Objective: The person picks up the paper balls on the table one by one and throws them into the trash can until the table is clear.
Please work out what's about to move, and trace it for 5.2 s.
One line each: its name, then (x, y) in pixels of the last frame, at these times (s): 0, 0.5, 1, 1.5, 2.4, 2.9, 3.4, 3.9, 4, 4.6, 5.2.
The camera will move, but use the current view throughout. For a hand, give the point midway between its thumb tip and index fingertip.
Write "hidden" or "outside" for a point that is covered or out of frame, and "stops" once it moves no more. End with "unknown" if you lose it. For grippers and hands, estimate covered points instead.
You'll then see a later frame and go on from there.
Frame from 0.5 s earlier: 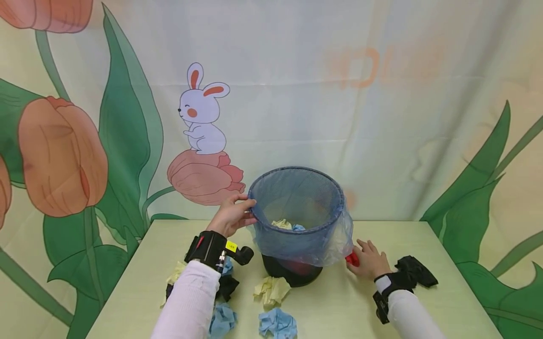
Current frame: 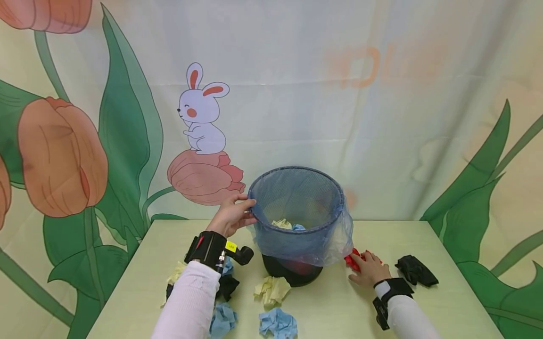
red paper ball: (353, 260) (351, 266) (351, 272) (353, 272) (360, 248) (364, 231) (365, 216) (360, 204) (361, 201) (354, 187) (344, 178)
right hand: (336, 255) (335, 259) (336, 263) (338, 263) (346, 243) (351, 228) (351, 214) (347, 204) (348, 202) (342, 189) (333, 181)

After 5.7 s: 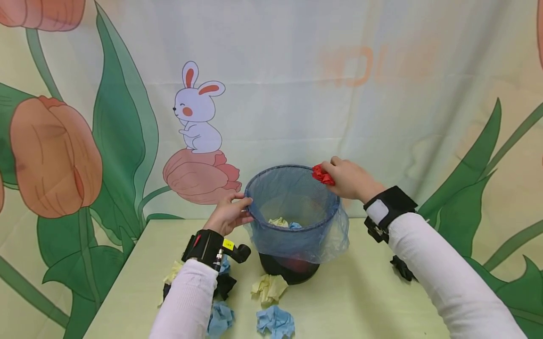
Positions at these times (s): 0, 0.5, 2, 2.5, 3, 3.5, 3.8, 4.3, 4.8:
red paper ball: (322, 175) (311, 177) hidden hidden hidden hidden hidden hidden hidden
right hand: (314, 178) (301, 180) (295, 186) (310, 182) (326, 180) (339, 191) (349, 199) (362, 214) (370, 230)

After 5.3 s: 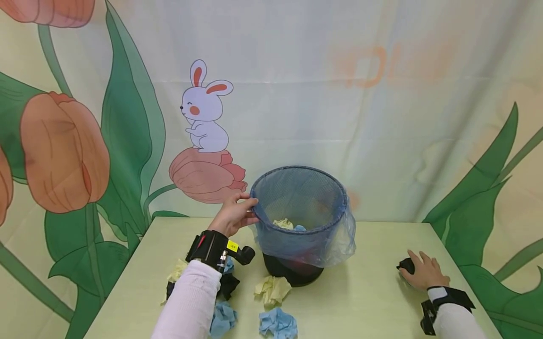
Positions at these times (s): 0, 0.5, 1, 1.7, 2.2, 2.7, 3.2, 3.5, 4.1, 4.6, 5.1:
black paper ball: (408, 266) (403, 274) (397, 280) (395, 280) (390, 264) (382, 240) (375, 216) (379, 203) (373, 188) (359, 179) (338, 178)
right hand: (384, 250) (379, 260) (375, 266) (375, 266) (369, 252) (362, 231) (355, 209) (358, 199) (353, 185) (340, 176) (322, 175)

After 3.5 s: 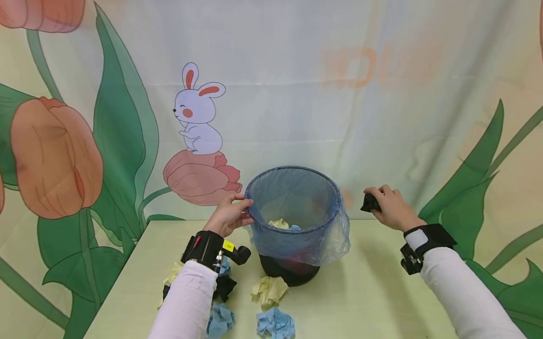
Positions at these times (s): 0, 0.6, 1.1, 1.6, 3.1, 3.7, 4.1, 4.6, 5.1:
black paper ball: (371, 202) (365, 187) (350, 177) (331, 177) (308, 219) stops
right hand: (352, 198) (346, 184) (333, 175) (316, 175) (286, 182) (290, 184) (303, 182) (316, 181) (323, 187)

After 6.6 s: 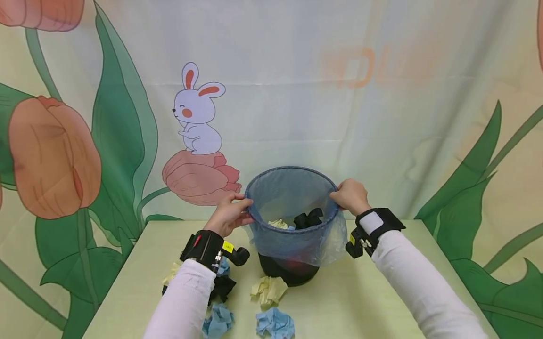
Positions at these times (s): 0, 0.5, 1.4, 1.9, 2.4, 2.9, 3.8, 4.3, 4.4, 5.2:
blue paper ball: (275, 324) (275, 324) (275, 324) (275, 324) (275, 324) (275, 324) (285, 327) (288, 327) (288, 325) (289, 302)
left hand: (246, 196) (246, 194) (244, 223) (257, 247) (274, 283) (282, 303) (281, 311) (281, 310) (282, 308) (283, 286)

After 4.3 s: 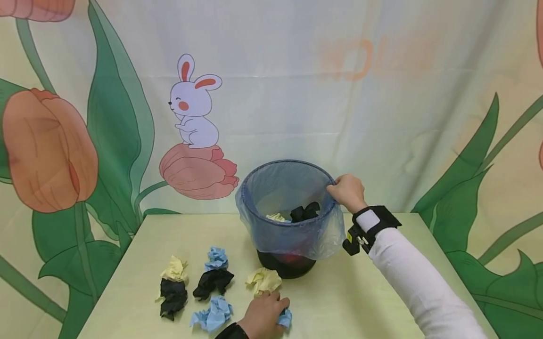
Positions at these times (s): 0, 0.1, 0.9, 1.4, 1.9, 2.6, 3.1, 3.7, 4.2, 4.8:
blue paper ball: (284, 318) (284, 316) (286, 294) (291, 283) (293, 270) (285, 221) (285, 204) (287, 185) stops
left hand: (279, 301) (279, 300) (280, 278) (285, 269) (287, 255) (281, 215) (281, 201) (282, 184) stops

